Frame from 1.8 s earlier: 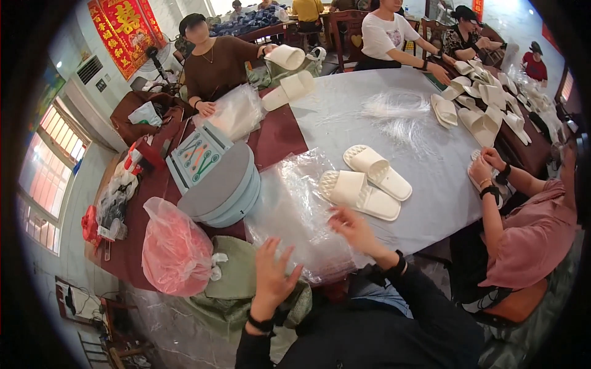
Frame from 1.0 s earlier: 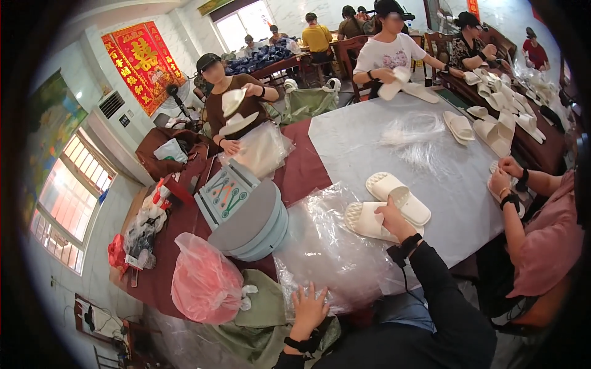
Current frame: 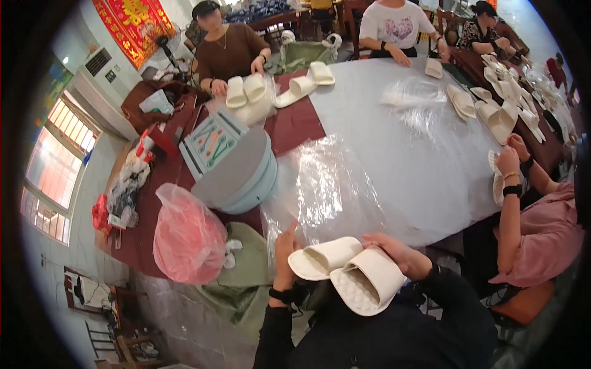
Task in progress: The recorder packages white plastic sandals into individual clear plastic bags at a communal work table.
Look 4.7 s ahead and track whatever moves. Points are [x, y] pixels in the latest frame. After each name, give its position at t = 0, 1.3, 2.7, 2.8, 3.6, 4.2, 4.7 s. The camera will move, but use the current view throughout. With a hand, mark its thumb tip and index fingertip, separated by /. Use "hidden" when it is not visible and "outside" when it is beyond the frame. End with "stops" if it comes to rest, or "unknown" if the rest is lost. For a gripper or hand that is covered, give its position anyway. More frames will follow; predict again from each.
pair of white sandals: [351, 270] [349, 273] [347, 227] [341, 226] [343, 221] [341, 226] [342, 217]
clear plastic bag: [321, 198] [315, 196] [316, 204] [315, 202] [315, 207] [318, 208] [318, 211]
left hand: [299, 244]/[298, 229] [303, 233]/[303, 222] [309, 244]/[312, 225] [311, 247]/[316, 229] [334, 255]/[333, 237] [330, 247]/[307, 232] [330, 250]/[328, 239]
right hand: [364, 235]/[360, 250] [369, 243]/[355, 254] [336, 231]/[332, 216] [332, 221]/[330, 212] [357, 220]/[360, 207] [344, 219]/[349, 209] [342, 211]/[347, 199]

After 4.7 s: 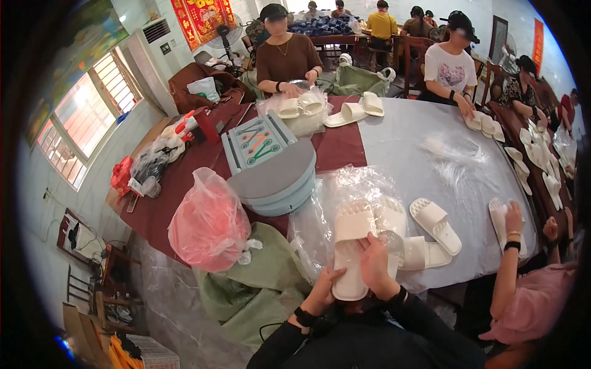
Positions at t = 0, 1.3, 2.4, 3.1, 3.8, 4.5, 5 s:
pair of white sandals: [368, 242] [349, 218] [346, 218] [322, 226] [263, 292] [243, 294] hidden
clear plastic bag: [346, 231] [344, 230] [341, 231] [329, 231] [278, 295] [249, 300] hidden
green woven sack: [254, 286] [254, 286] [254, 286] [260, 295] [262, 295] [267, 290] [275, 287]
left hand: [346, 270]/[346, 260] [295, 231]/[314, 231] [368, 265]/[369, 264] [294, 314]/[285, 302] [288, 325]/[285, 320] [274, 360]/[269, 357] [289, 301]/[288, 294]
right hand: [369, 236]/[374, 227] [408, 233]/[408, 231] [366, 278]/[360, 231] [386, 259]/[388, 241] [323, 304]/[314, 295] [270, 307]/[257, 289] [407, 240]/[422, 226]

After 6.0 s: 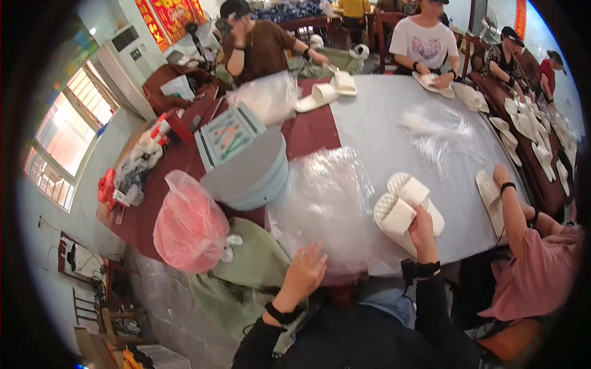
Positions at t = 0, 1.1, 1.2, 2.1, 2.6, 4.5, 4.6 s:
pair of white sandals: [408, 212] [368, 274] [364, 277] [368, 278] [388, 262] [348, 255] [344, 259]
clear plastic bag: [321, 212] [328, 207] [325, 206] [326, 208] [329, 206] [347, 257] [346, 261]
left hand: [323, 267]/[324, 256] [323, 245]/[321, 219] [316, 242]/[319, 217] [328, 229]/[324, 210] [330, 244]/[333, 225] [306, 248]/[309, 231] [296, 249]/[300, 232]
right hand: [412, 208]/[407, 201] [388, 259]/[375, 260] [384, 260]/[372, 262] [389, 263]/[374, 266] [381, 255]/[370, 254] [404, 208]/[397, 201] [405, 210]/[397, 203]

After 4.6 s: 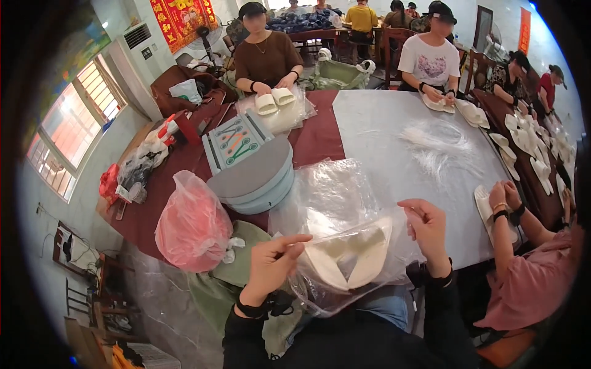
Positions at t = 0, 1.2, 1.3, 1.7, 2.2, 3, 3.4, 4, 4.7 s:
pair of white sandals: [349, 256] [243, 276] [236, 292] hidden hidden hidden hidden hidden hidden
clear plastic bag: [349, 261] [261, 281] [249, 294] [249, 308] hidden hidden hidden hidden hidden
stack of clear plastic bags: [323, 208] [323, 208] [323, 208] [323, 208] [323, 208] [325, 213] [334, 215] stops
green woven sack: [235, 286] [249, 300] [256, 274] [255, 280] [267, 272] stops
left hand: [301, 246]/[305, 231] [282, 322]/[278, 319] [277, 333]/[275, 325] [287, 333]/[265, 342] [286, 269]/[278, 254] [295, 241]/[286, 228] [314, 252]/[309, 232] [317, 257]/[313, 239] [326, 259]/[322, 241]
right hand: [407, 214]/[400, 207] [278, 303]/[270, 291] [259, 302]/[248, 292] [276, 313]/[264, 296] [359, 223]/[376, 209] [354, 228]/[354, 222] [361, 219]/[377, 196] [445, 215]/[453, 212] [401, 233]/[406, 223]

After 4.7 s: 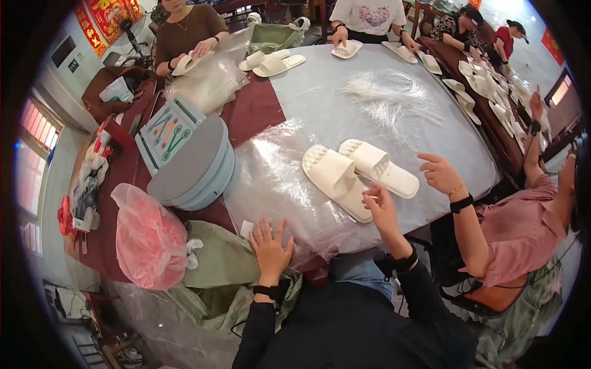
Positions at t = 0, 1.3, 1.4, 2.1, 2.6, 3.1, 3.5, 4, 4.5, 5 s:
pair of white sandals: [358, 176] [348, 167] [348, 168] [361, 188] [360, 186] [356, 237] [347, 255] [341, 240] [353, 216] [343, 203]
clear plastic bag: [286, 192] [286, 192] [286, 192] [286, 192] [286, 192] [285, 185] [293, 186] [285, 179] [284, 177] [292, 182]
right hand: [365, 197]/[368, 185] [341, 153]/[338, 148] [344, 154]/[336, 150] [367, 178]/[358, 173] [370, 175]/[360, 171] [380, 208]/[366, 210] [367, 227]/[354, 233] [360, 220]/[346, 221] [349, 213]/[345, 203] [336, 208]/[329, 200]

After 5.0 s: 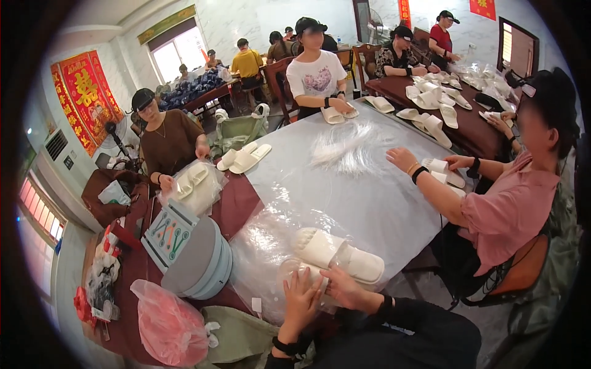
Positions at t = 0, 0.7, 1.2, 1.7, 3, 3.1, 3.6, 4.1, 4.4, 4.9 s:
pair of white sandals: [331, 264] [312, 271] [301, 272] [305, 275] [295, 268] [297, 266] [294, 262] [293, 262] [296, 260] [297, 268]
clear plastic bag: [284, 258] [281, 258] [280, 264] [289, 266] [290, 267] [293, 266] [294, 264] [294, 264] [293, 262] [294, 274]
left hand: [320, 291]/[322, 277] [290, 290]/[303, 284] [293, 291]/[306, 287] [315, 304]/[314, 295] [293, 307]/[294, 293] [297, 310]/[299, 296] [278, 302]/[294, 294] [291, 305]/[295, 299] [311, 307]/[316, 304] [327, 310]/[323, 302]
right hand: [325, 270]/[319, 264] [305, 265]/[296, 263] [324, 302]/[313, 281] [310, 291]/[305, 280] [336, 307]/[318, 289] [330, 293]/[315, 276] [325, 286]/[319, 267] [338, 269]/[331, 254] [325, 278]/[314, 266] [327, 304]/[303, 293]

